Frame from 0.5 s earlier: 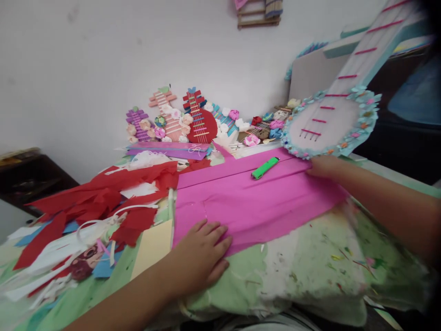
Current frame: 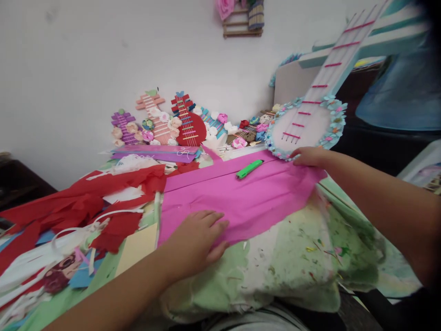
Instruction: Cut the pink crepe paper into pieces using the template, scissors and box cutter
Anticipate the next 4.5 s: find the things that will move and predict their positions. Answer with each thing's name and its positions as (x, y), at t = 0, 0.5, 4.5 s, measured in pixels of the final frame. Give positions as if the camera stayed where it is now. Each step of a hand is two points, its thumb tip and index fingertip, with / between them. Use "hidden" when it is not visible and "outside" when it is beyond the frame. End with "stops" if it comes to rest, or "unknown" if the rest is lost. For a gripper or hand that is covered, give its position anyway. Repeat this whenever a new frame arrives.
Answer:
large pink crepe paper sheet: (238, 198) (213, 192) (254, 197)
left hand: (224, 243)/(229, 225) (281, 179)/(274, 180) (251, 157)/(245, 158)
right hand: (294, 162)/(293, 162) (295, 151)/(292, 151) (275, 93)/(282, 99)

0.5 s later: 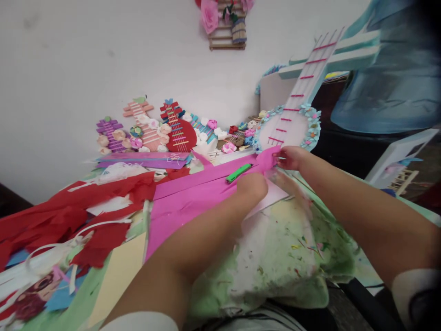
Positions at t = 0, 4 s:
large pink crepe paper sheet: (203, 198) (242, 201)
left hand: (267, 181)/(262, 183) (236, 162)/(232, 163)
right hand: (280, 155)/(276, 155) (255, 104)/(262, 109)

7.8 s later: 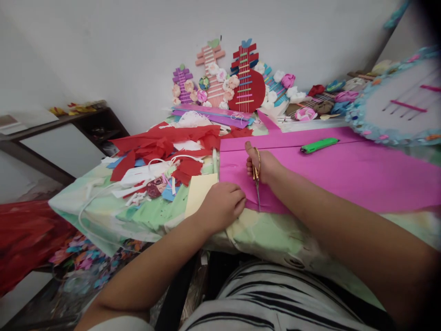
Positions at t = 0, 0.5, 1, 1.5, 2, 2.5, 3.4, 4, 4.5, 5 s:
gold-handled scissors: (256, 175) (267, 164) (280, 151) (288, 164) (283, 178) (282, 179) (299, 148) (294, 179) (292, 193) (310, 192)
small pink crepe paper rectangle: hidden hidden hidden (243, 175) (234, 156) (233, 150) (228, 154) (233, 153) (239, 180) (238, 180)
left hand: (245, 200)/(243, 202) (243, 198)/(241, 201) (250, 209)/(248, 197) (241, 180)/(240, 185) (236, 136)/(236, 140) (236, 126)/(234, 129) (230, 138)/(230, 138) (225, 146)/(221, 149) (239, 201)/(240, 200) (240, 202)/(242, 199)

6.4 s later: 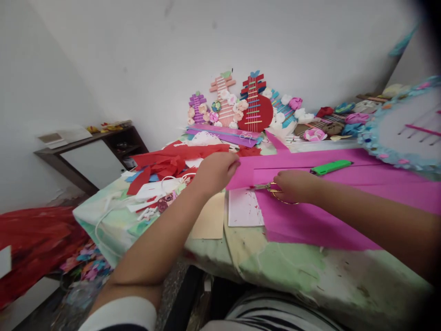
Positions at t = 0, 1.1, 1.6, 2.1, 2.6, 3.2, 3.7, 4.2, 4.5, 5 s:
gold-handled scissors: (271, 188) (272, 188) (271, 187) (267, 187) (266, 187) (266, 186) (266, 186) (261, 187) stops
small pink crepe paper rectangle: (241, 174) (241, 176) (242, 176) (240, 169) (240, 163) stops
left hand: (236, 164)/(235, 167) (244, 162)/(244, 162) (243, 160)/(243, 161) (241, 150)/(241, 151) (240, 145)/(239, 146) (236, 143)/(236, 145) stops
right hand: (274, 192)/(282, 192) (276, 194)/(285, 192) (274, 196)/(285, 192) (268, 196)/(280, 192) (269, 192)/(282, 193) (271, 192)/(280, 190) (268, 193)/(279, 190) (263, 196)/(275, 193) (265, 195)/(275, 193) (261, 197)/(273, 192)

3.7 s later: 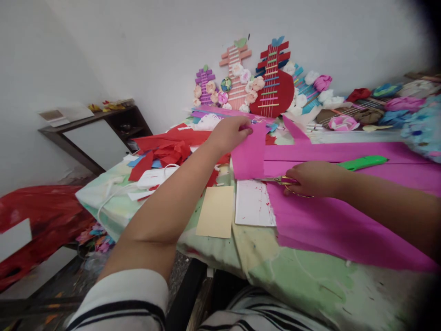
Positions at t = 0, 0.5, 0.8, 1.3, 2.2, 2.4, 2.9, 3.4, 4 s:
gold-handled scissors: (281, 181) (275, 182) (275, 182) (273, 182) (269, 182) (269, 182) (266, 182) (266, 183) (262, 185)
right hand: (284, 190)/(296, 187) (278, 193)/(291, 190) (280, 192)/(291, 190) (276, 194)/(289, 189) (273, 192)/(282, 187) (273, 193)/(282, 188) (266, 193)/(280, 186) (268, 190)/(278, 188) (263, 191)/(274, 188)

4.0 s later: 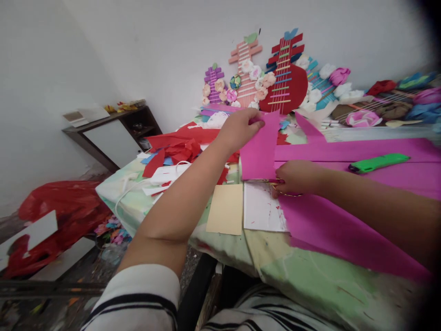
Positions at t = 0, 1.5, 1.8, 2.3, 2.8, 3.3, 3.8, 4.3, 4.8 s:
gold-handled scissors: (274, 183) (270, 179) (263, 176) (269, 176) (274, 175) (291, 162) (289, 169) (269, 166) (263, 169)
small pink crepe paper rectangle: (260, 149) (218, 151) (219, 147) (218, 146) (213, 145) (199, 159) (192, 165) stops
left hand: (260, 123)/(260, 126) (198, 141)/(195, 143) (197, 136)/(194, 137) (195, 134)/(192, 136) (190, 132)/(188, 134) (178, 149)/(178, 149) (237, 178)/(239, 180) (254, 177)/(255, 181) (245, 177)/(249, 180)
right hand: (274, 190)/(287, 187) (267, 189)/(281, 181) (258, 188)/(276, 181) (265, 186)/(283, 180) (268, 185)/(286, 178) (279, 152)/(290, 174) (280, 180)/(294, 177) (264, 174)/(273, 172) (265, 178)/(270, 178)

